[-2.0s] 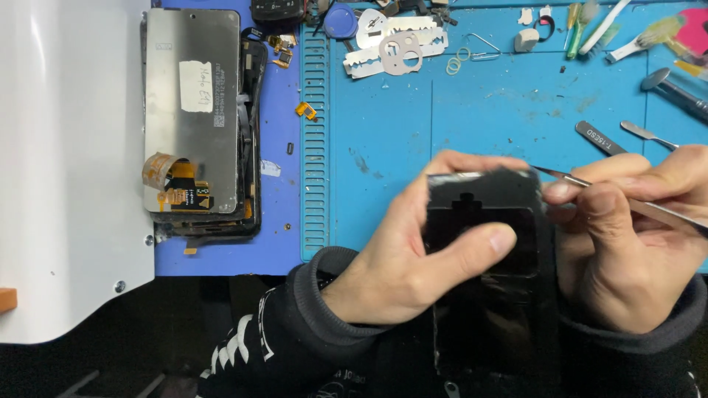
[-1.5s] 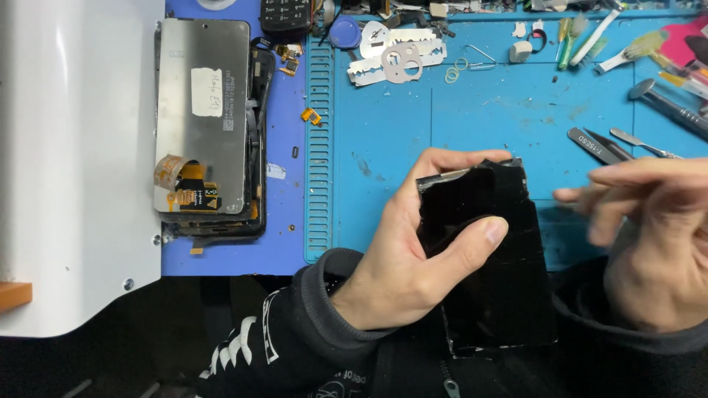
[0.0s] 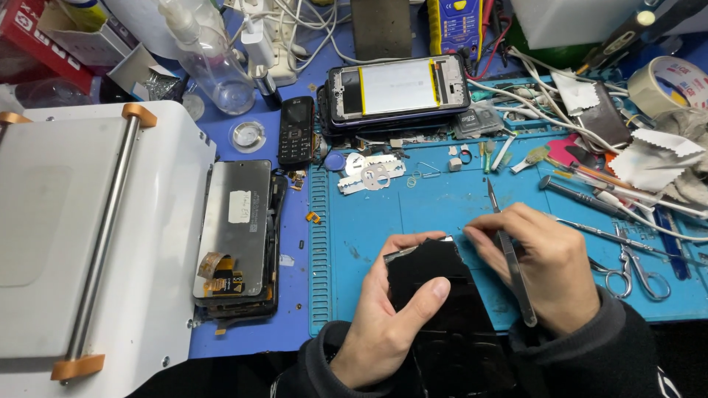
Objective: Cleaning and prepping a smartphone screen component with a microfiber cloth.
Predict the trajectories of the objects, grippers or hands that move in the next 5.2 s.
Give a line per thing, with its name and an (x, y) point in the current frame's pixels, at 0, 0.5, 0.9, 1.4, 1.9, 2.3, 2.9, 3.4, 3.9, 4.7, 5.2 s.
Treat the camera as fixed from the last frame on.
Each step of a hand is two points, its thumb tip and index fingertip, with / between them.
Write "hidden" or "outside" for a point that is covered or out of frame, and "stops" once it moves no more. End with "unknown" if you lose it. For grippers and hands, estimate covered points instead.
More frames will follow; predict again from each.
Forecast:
black smartphone screen panel: (445, 315) (437, 315) (436, 312) (437, 306) (435, 309) (433, 302) (435, 310) (436, 314) (436, 309) (434, 315) (435, 317)
metal scalpel: (510, 254) (528, 245) (538, 247) (545, 249) (532, 264) (533, 264) (531, 264) (545, 257) (511, 269) (503, 257) (489, 248)
left hand: (442, 285)/(439, 244) (436, 279)/(431, 239) (432, 285)/(428, 246) (438, 283)/(434, 249) (436, 285)/(432, 249) (436, 283)/(425, 248) (428, 280)/(428, 248) (433, 285)/(434, 255) (442, 291)/(432, 251) (436, 286)/(429, 243) (433, 285)/(429, 245)
right hand: (471, 238)/(477, 223) (492, 208)/(488, 181) (527, 240)/(505, 238) (532, 252)/(544, 255) (517, 256)/(533, 262) (514, 257)/(532, 268) (510, 258)/(518, 270) (536, 257)/(524, 269) (467, 260)/(468, 245) (460, 243)/(470, 234) (449, 236)/(456, 221)

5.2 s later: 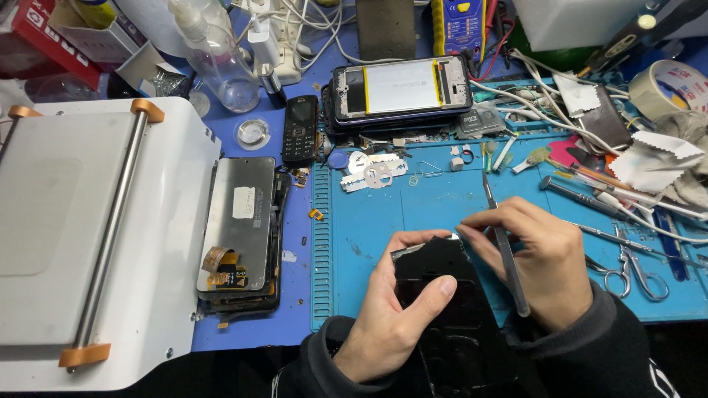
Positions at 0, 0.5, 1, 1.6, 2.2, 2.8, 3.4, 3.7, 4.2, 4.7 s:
black smartphone screen panel: (451, 314) (449, 311) (443, 314) (437, 306) (437, 308) (435, 311) (440, 308) (436, 308) (442, 315) (442, 316)
metal scalpel: (504, 245) (525, 247) (556, 248) (543, 256) (541, 255) (546, 251) (508, 262) (504, 261) (500, 259) (501, 243)
left hand: (450, 281)/(444, 242) (444, 281)/(439, 241) (442, 291)/(435, 250) (439, 283)/(431, 244) (434, 279)/(428, 243) (434, 280)/(435, 249) (447, 288)/(439, 241) (446, 283)/(439, 239) (446, 284)/(441, 242) (440, 284)/(437, 242)
right hand: (464, 234)/(471, 218) (487, 216)/(480, 186) (556, 239)/(548, 246) (535, 252)/(545, 258) (533, 251)/(544, 257) (548, 259)/(545, 256) (466, 255)/(468, 236) (462, 246)/(464, 233) (466, 243)/(471, 234) (464, 227)/(473, 217)

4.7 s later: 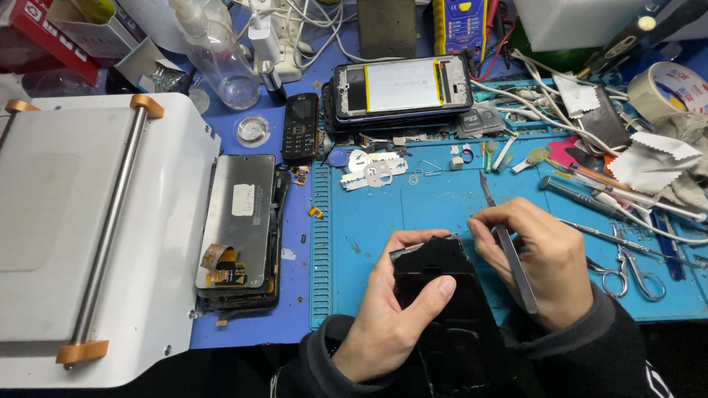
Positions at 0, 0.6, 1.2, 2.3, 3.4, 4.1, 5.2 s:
black smartphone screen panel: (451, 315) (449, 313) (436, 309) (435, 304) (435, 309) (434, 308) (431, 313)
metal scalpel: (508, 243) (501, 243) (537, 227) (520, 253) (512, 243) (523, 280) (509, 242)
left hand: (450, 283)/(445, 241) (445, 281)/(439, 241) (434, 282)/(429, 241) (435, 281)/(430, 250) (439, 287)/(430, 255) (444, 290)/(431, 258) (434, 284)/(428, 256)
right hand: (470, 227)/(479, 218) (466, 226)/(481, 219) (541, 217)/(512, 213) (526, 250)/(513, 257) (497, 234)/(494, 231) (464, 249)/(465, 245) (472, 220)/(470, 198)

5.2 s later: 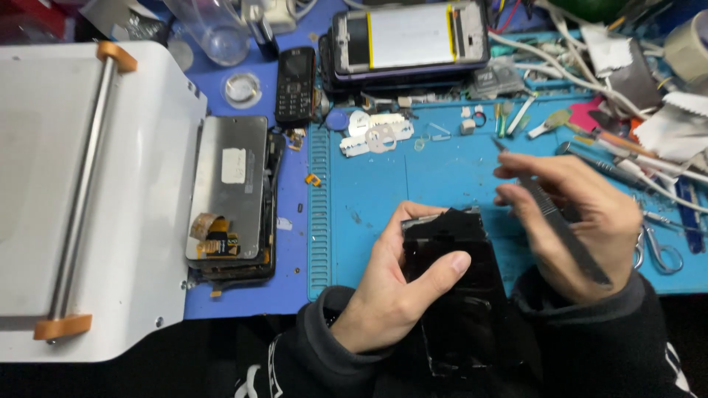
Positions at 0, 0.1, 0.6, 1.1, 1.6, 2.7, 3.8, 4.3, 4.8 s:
black smartphone screen panel: (454, 290) (456, 291) (456, 286) (454, 279) (452, 281) (451, 291) (447, 294) (449, 291) (370, 262)
metal scalpel: (551, 212) (566, 212) (593, 209) (573, 208) (568, 212) (562, 232) (575, 198) (552, 179) (537, 196)
left hand: (459, 259)/(451, 224) (462, 261)/(453, 223) (463, 263)/(460, 221) (461, 258)/(460, 223) (459, 260)/(457, 223) (461, 267)/(454, 225) (451, 264)/(453, 227) (454, 263)/(451, 223) (365, 234)/(352, 196)
right hand: (507, 184)/(508, 157) (516, 184)/(517, 156) (622, 197)/(583, 215) (587, 197)/(562, 215) (571, 204)/(547, 218) (479, 226)/(480, 197) (529, 203)/(520, 210) (500, 193)/(503, 185) (495, 193)/(501, 178)

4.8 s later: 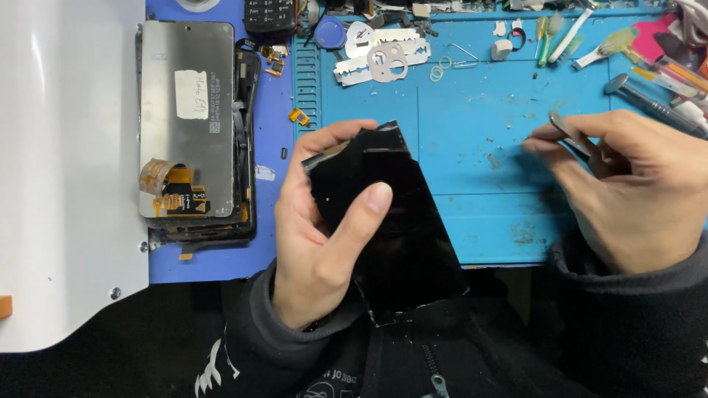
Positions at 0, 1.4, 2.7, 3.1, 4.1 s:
black smartphone screen panel: (384, 224) (391, 224) (394, 214) (392, 213) (396, 223)
metal scalpel: (586, 149) (641, 154) (704, 118) stops
crumpled grey cloth: hidden hidden outside outside (568, 86)
black tweezers: (564, 125) (610, 137) outside stops
left hand: (381, 190)/(363, 138) (401, 194)/(383, 131) (395, 177)/(379, 110) (395, 179)/(380, 113) (399, 191)/(382, 123)
right hand: (540, 142)/(554, 124) (606, 154)/(633, 135) outside outside (596, 114)/(548, 53)

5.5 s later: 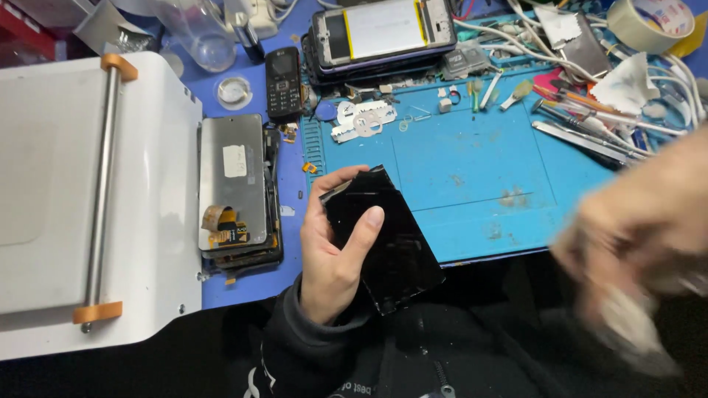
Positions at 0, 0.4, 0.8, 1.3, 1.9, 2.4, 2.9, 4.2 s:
black smartphone screen panel: (383, 240) (384, 245) (369, 239) (367, 239) (373, 246) (379, 249) (383, 249) (396, 249)
crumpled grey cloth: (625, 321) (439, 153) (493, 206) (539, 260) (525, 186) (537, 196) (570, 183) (696, 86)
left hand: (377, 214)/(362, 174) (380, 218)/(363, 177) (360, 209)/(348, 169) (358, 210)/(349, 170) (365, 216)/(355, 178) (373, 221)/(360, 183) (378, 222)/(362, 182) (351, 203)/(396, 170)
right hand: (637, 296)/(609, 323) (463, 164)/(419, 142) (510, 204)/(464, 194) (566, 254)/(509, 246) (543, 193)/(498, 173) (546, 201)/(502, 178) (582, 195)/(528, 167) (425, 258)/(419, 240)

